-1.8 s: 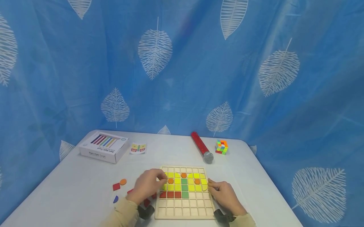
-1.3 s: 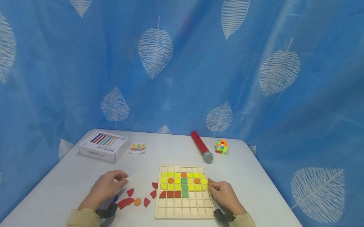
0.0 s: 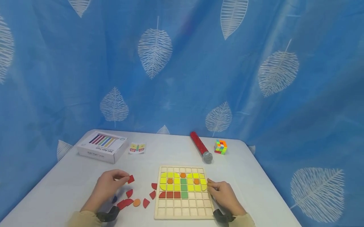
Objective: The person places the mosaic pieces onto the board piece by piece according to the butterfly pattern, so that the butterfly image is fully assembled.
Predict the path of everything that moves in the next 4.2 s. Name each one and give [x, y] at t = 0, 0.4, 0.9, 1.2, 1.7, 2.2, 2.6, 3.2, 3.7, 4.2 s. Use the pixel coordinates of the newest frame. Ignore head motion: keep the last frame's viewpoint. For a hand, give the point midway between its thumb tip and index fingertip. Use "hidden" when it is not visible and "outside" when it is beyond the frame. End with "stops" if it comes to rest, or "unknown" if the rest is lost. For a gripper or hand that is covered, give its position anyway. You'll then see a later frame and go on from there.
red square tile: [130, 179] [170, 188] [190, 191] [192, 193] stops
red square tile: [122, 205] [122, 205] [122, 205] [122, 205] [122, 205] [122, 205] [122, 203] [122, 204] [123, 200] [153, 193]
left hand: [130, 179] [171, 188] [191, 192] [193, 193] [184, 189] [122, 194] [123, 207] [123, 208] [123, 200] [153, 192]

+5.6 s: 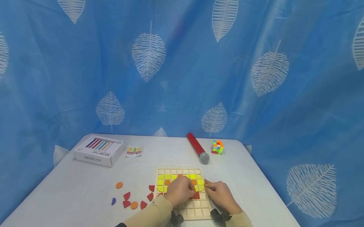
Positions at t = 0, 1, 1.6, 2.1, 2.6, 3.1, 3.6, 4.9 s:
red quarter-circle tile: [152, 188] hidden [152, 188] [151, 188] [151, 183] [150, 185] [151, 186] [203, 196]
left hand: [195, 196] [166, 182] [152, 191] [152, 191] [151, 185] [151, 187] [151, 187] [205, 195]

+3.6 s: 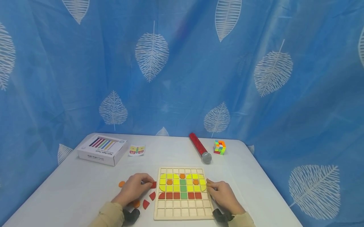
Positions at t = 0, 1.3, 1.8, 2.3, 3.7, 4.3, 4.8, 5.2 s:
red quarter-circle tile: [154, 185] [205, 195] stops
red quarter-circle tile: hidden hidden hidden hidden [129, 194] [130, 192] [157, 203] [160, 204]
left hand: [154, 186] [207, 194] [208, 198] [192, 183] [130, 194] [130, 198] [156, 206] [160, 208]

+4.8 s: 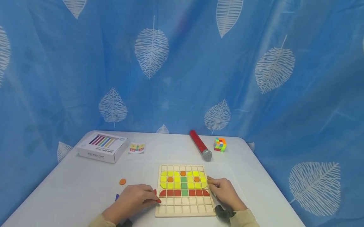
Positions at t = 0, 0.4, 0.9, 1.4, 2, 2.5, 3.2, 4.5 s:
orange round tile: [123, 182] [123, 182] [123, 182] [123, 182] [124, 180] [140, 184] [170, 199] [171, 200]
left hand: [158, 204] [161, 205] [163, 206] [152, 189] [122, 183] [141, 185] [172, 199] [154, 197]

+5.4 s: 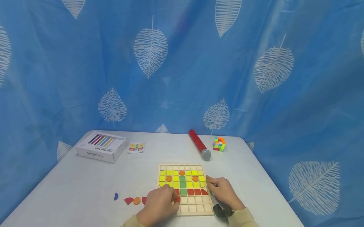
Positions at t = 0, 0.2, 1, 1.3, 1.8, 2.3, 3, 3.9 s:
blue semicircle tile: [116, 197] [116, 197] [116, 197] [116, 196] [116, 194] [174, 196] hidden [182, 198]

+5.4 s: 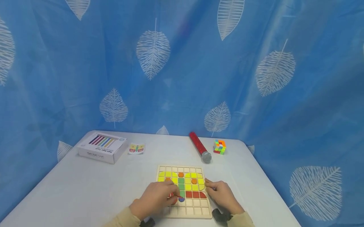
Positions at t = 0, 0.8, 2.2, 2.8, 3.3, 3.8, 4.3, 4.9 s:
red quarter-circle tile: [180, 197] [189, 203] stops
orange round tile: [137, 202] [137, 202] [137, 202] [140, 196] [188, 202] [195, 200] stops
left hand: [179, 201] [191, 209] [138, 202] [141, 197] [185, 202] [195, 202] [189, 196] [139, 197]

